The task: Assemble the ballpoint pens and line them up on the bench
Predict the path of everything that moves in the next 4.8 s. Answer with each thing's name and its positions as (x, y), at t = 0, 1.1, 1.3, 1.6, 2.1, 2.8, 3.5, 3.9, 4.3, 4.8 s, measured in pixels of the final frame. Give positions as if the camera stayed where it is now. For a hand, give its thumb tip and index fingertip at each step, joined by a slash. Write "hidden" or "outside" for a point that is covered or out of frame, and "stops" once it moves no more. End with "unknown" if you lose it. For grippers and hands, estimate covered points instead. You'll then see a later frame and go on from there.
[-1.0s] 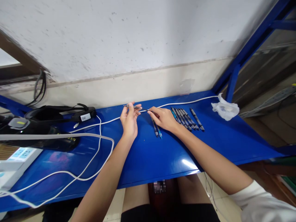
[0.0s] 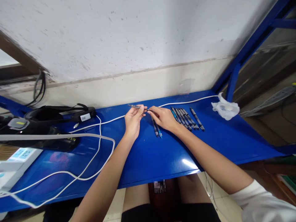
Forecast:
grey ballpoint pen: (141, 108) (145, 110) (146, 109) (145, 110) (145, 110) (146, 109) stops
left hand: (144, 107)/(143, 106) (150, 110)/(148, 108) (150, 110)/(149, 108) (149, 110)/(148, 108) (149, 110)/(148, 108) (148, 109)/(146, 107) (146, 108)/(145, 108) (145, 108)/(143, 105) stops

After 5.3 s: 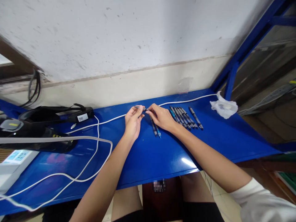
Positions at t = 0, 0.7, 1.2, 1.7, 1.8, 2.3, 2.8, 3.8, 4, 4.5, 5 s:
grey ballpoint pen: (145, 109) (145, 109) (145, 109) (157, 104) (161, 107) (167, 111) (168, 111) (196, 110) (213, 115) (201, 112) (198, 115)
grey ballpoint pen: (154, 126) (154, 126) (154, 126) (154, 126) (154, 126) (154, 126) (154, 126) (148, 112) (144, 107) (132, 97) (128, 99)
left hand: (143, 107)/(141, 106) (142, 106)/(141, 106) (141, 106)/(142, 105) (137, 104)/(142, 105) (135, 103)/(141, 105) (140, 105)/(142, 108) (154, 116)/(152, 113) (149, 118)/(150, 115) (147, 114)/(146, 108) (146, 111)/(145, 104) (143, 111)/(144, 107)
right hand: (147, 112)/(149, 113) (148, 111)/(148, 113) (146, 110)/(147, 115) (164, 92)/(164, 98) (166, 92)/(167, 98) (171, 97)/(174, 105) (173, 95)/(175, 103) (201, 108)/(190, 107) (209, 120)/(205, 109) (201, 122)/(198, 112) (197, 126)/(198, 110)

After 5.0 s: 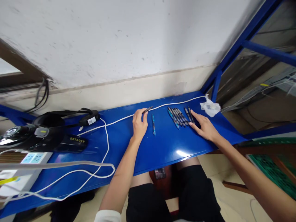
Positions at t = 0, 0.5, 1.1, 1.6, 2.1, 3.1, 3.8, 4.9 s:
grey ballpoint pen: (146, 111) (147, 112) (155, 115) (143, 112) (150, 115) stops
left hand: (147, 113)/(148, 110) (144, 113)/(149, 112) (155, 114)/(152, 112) (142, 110)/(142, 105) (133, 109)/(138, 109) (143, 110)/(142, 110) (144, 111)/(141, 111) (147, 112)/(145, 108)
right hand: (190, 124)/(191, 111) (190, 125)/(192, 110) (180, 122)/(179, 113) (148, 116)/(146, 114) (150, 117)/(148, 116) (149, 117)/(147, 118) (149, 117)/(146, 116) (150, 116)/(147, 114)

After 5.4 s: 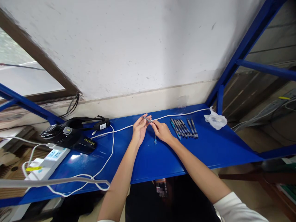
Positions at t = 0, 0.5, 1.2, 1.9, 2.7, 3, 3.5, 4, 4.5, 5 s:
grey ballpoint pen: (149, 121) (148, 121) (148, 120) (146, 121) (142, 120) (142, 121) (144, 120) (147, 120) (149, 120) (149, 121)
left hand: (147, 120)/(147, 115) (147, 120)/(147, 118) (148, 120)/(145, 119) (143, 117)/(141, 120) (135, 116)/(136, 117) (138, 116)/(138, 116) (142, 118)/(138, 116) (148, 119)/(145, 116) (151, 121)/(149, 118) (152, 121)/(151, 120)

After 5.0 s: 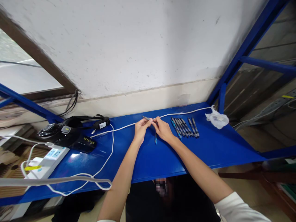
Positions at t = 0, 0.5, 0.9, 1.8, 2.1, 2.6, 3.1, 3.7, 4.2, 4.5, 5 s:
left hand: (152, 120)/(152, 119) (152, 120)/(152, 118) (151, 120)/(151, 116) (148, 118)/(149, 118) (148, 119)/(147, 114) (147, 118)/(147, 114) (145, 117)/(145, 114) stops

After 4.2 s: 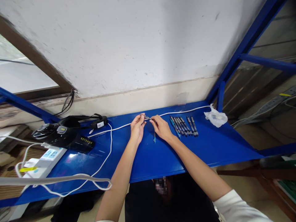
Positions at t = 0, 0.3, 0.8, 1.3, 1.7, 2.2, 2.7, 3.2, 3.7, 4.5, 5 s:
grey ballpoint pen: (148, 118) (148, 118) (149, 120) (161, 120) (168, 122) (169, 122) (168, 122) (167, 111) (198, 121) (194, 126) (197, 126)
light blue ballpoint pen: (154, 137) (154, 137) (154, 137) (154, 137) (154, 137) (154, 137) (154, 137) (153, 130) (151, 133) (145, 126) (145, 125)
left hand: (144, 116)/(144, 115) (144, 116)/(144, 114) (142, 115)/(142, 114) (135, 114)/(140, 114) (135, 114)/(140, 115) (136, 115)/(141, 115) (146, 116)/(147, 118) (158, 129)/(157, 123) (156, 127)/(156, 123) (147, 118)/(146, 116) (147, 118)/(147, 116)
right hand: (151, 121)/(150, 121) (151, 121)/(149, 121) (149, 121)/(149, 122) (166, 107)/(164, 112) (175, 111)/(175, 119) (176, 111)/(175, 119) (176, 111)/(175, 119) (174, 107)/(170, 111) (193, 127)/(193, 119) (190, 131)/(188, 120) (157, 125)/(156, 117)

